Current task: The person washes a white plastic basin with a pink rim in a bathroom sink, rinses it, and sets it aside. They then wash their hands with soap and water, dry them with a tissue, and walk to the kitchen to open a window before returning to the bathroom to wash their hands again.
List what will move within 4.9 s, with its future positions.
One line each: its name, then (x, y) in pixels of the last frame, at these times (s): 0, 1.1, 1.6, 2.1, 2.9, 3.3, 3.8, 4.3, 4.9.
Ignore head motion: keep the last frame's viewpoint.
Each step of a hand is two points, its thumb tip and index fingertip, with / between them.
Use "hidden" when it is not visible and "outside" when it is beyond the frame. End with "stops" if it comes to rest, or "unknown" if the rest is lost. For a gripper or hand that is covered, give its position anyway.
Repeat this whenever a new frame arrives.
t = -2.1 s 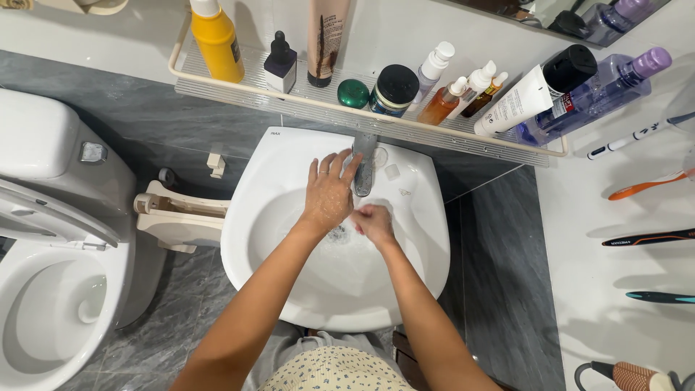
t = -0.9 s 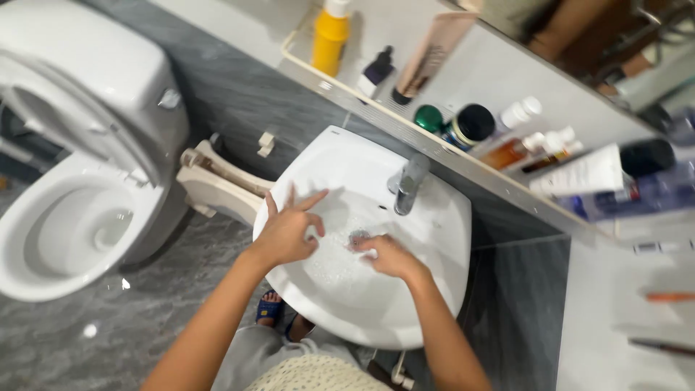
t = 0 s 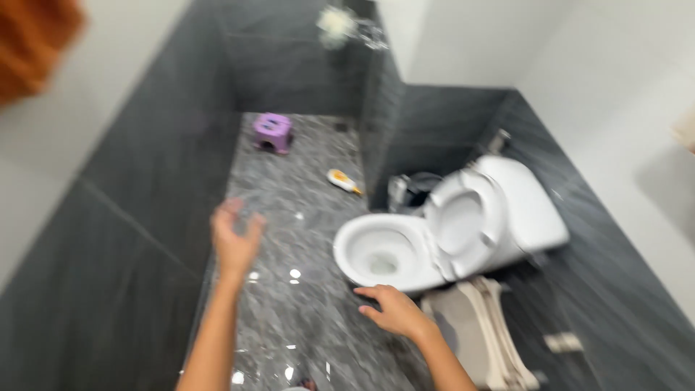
left hand: (259, 216)/(238, 201) (312, 218)/(312, 211) (459, 370)/(469, 370) outside outside unknown
right hand: (362, 311)/(357, 291) (418, 229)/(419, 211) outside unknown

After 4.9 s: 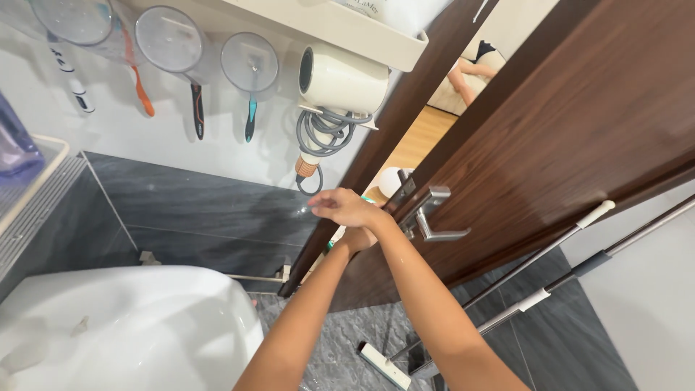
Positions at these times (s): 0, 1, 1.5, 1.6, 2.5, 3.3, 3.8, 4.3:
brown wooden door: (532, 174) (544, 219) (508, 326) (503, 337) hidden hidden hidden hidden
wad of white tissue pieces: hidden hidden hidden hidden (41, 347) (3, 374) (54, 369) (150, 332)
left hand: (383, 229)/(379, 208) (401, 269)/(390, 249) (319, 345)/(309, 320) (266, 378)/(253, 354) outside outside outside (136, 373)/(120, 384)
right hand: (316, 210)/(312, 204) (322, 263)/(305, 257) (241, 369)/(212, 363) (220, 387)/(187, 380) (109, 338)/(92, 330) (38, 376)/outside (77, 379)/(49, 381) (165, 333)/(147, 329)

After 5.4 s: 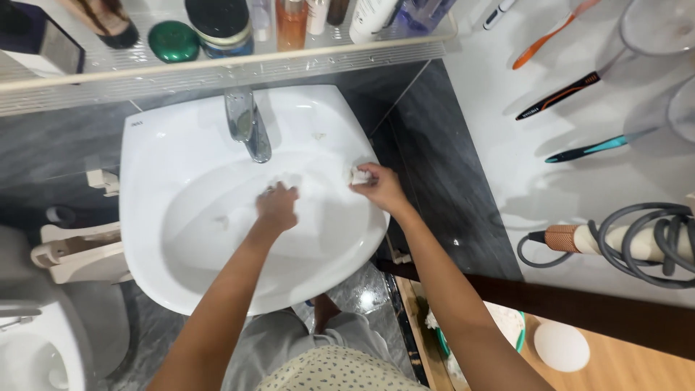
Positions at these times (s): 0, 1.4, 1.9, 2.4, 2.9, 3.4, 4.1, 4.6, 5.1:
wad of white tissue pieces: (359, 176) (317, 205) (292, 209) (276, 215) (241, 222) (249, 224) (282, 203) (299, 192) (299, 215)
left hand: (292, 216)/(294, 199) (302, 229)/(291, 212) (295, 225)/(281, 210) (283, 231)/(267, 197) (247, 237)/(227, 220) (250, 240)/(237, 223) (287, 216)/(276, 194) (305, 211)/(279, 166) (266, 190)/(280, 192)
right hand: (351, 188)/(356, 171) (310, 217)/(316, 196) (293, 224)/(293, 203) (276, 216)/(282, 205) (290, 208)/(296, 201) (302, 214)/(306, 213) (283, 232)/(288, 193) (300, 204)/(306, 181) (305, 224)/(301, 202)

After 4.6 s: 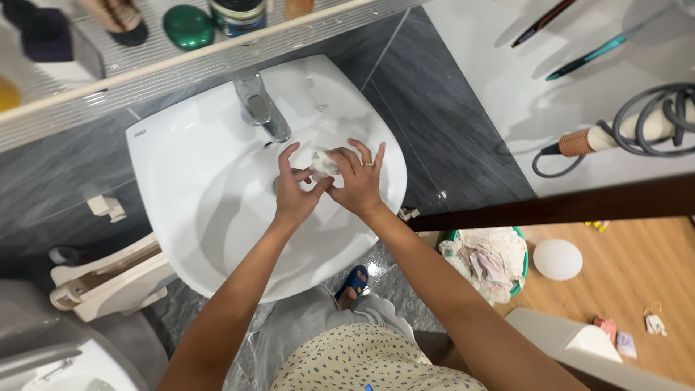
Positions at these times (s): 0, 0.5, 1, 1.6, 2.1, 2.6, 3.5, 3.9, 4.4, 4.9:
wad of white tissue pieces: (324, 164) (327, 188) (368, 147) (363, 180) (380, 196) (352, 186) (622, 357) outside (673, 389) (660, 340)
left hand: (334, 181)/(299, 143) (290, 171)/(299, 172) (296, 169)/(314, 181) (329, 159)/(343, 166) (375, 167)/(381, 179) (350, 156)/(347, 161) (611, 350)/(612, 358) outside outside (627, 348)/(622, 356)
right hand: (325, 177)/(329, 152) (332, 195)/(327, 173) (354, 172)/(374, 147) (363, 194)/(373, 169) (387, 207)/(400, 189) (357, 203)/(363, 179) (640, 352)/(673, 364) outside outside (690, 320)/outside

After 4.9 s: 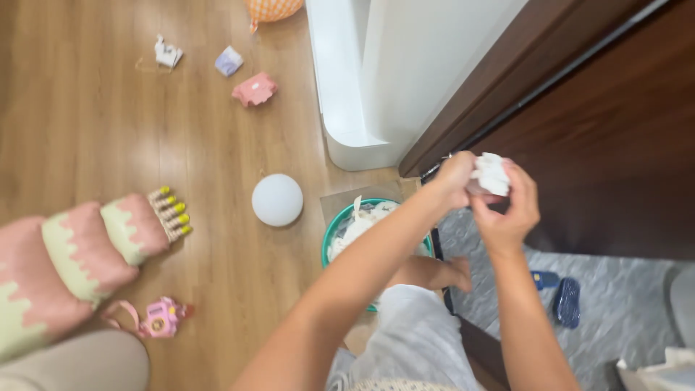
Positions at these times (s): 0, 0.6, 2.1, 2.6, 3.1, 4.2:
wad of white tissue pieces: (490, 174) (438, 206) outside outside outside outside
left hand: (477, 163)/(495, 164) (441, 196)/(454, 207) outside outside outside outside
right hand: (475, 188)/(504, 166) (403, 209)/(431, 199) outside outside outside outside

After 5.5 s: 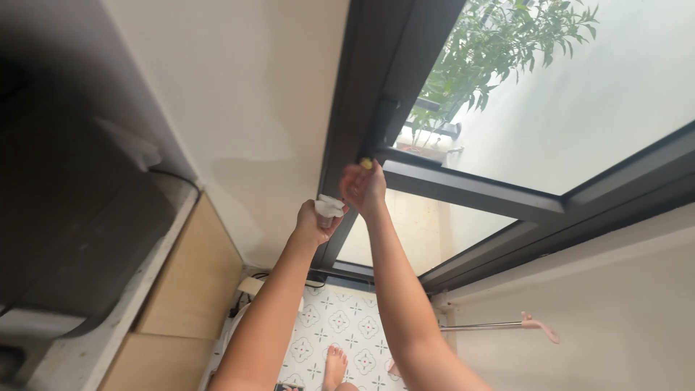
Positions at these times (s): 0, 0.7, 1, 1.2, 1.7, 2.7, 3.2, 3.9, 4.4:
wad of white tissue pieces: (329, 207) (359, 211) (364, 209) (362, 201) (354, 187) (371, 194) (312, 242) (189, 276) (101, 338)
black-framed glass door: (478, 179) (478, 174) (471, 153) (472, 142) (465, 112) (435, 145) stops
left hand: (319, 205)/(337, 199) (352, 203)/(368, 202) (354, 205)/(372, 202) (353, 199)/(368, 194) (346, 184)/(358, 179) (358, 191)/(371, 194) (298, 228)/(308, 230) (160, 302)/(193, 311) (74, 346)/(77, 358)
right hand: (355, 166)/(351, 185) (382, 146)/(380, 169) (387, 100)/(383, 115) (395, 73)/(395, 99) (411, 53)/(415, 71) (382, 199)/(371, 179) (326, 252)/(311, 228) (197, 289)/(179, 262) (112, 348)/(92, 322)

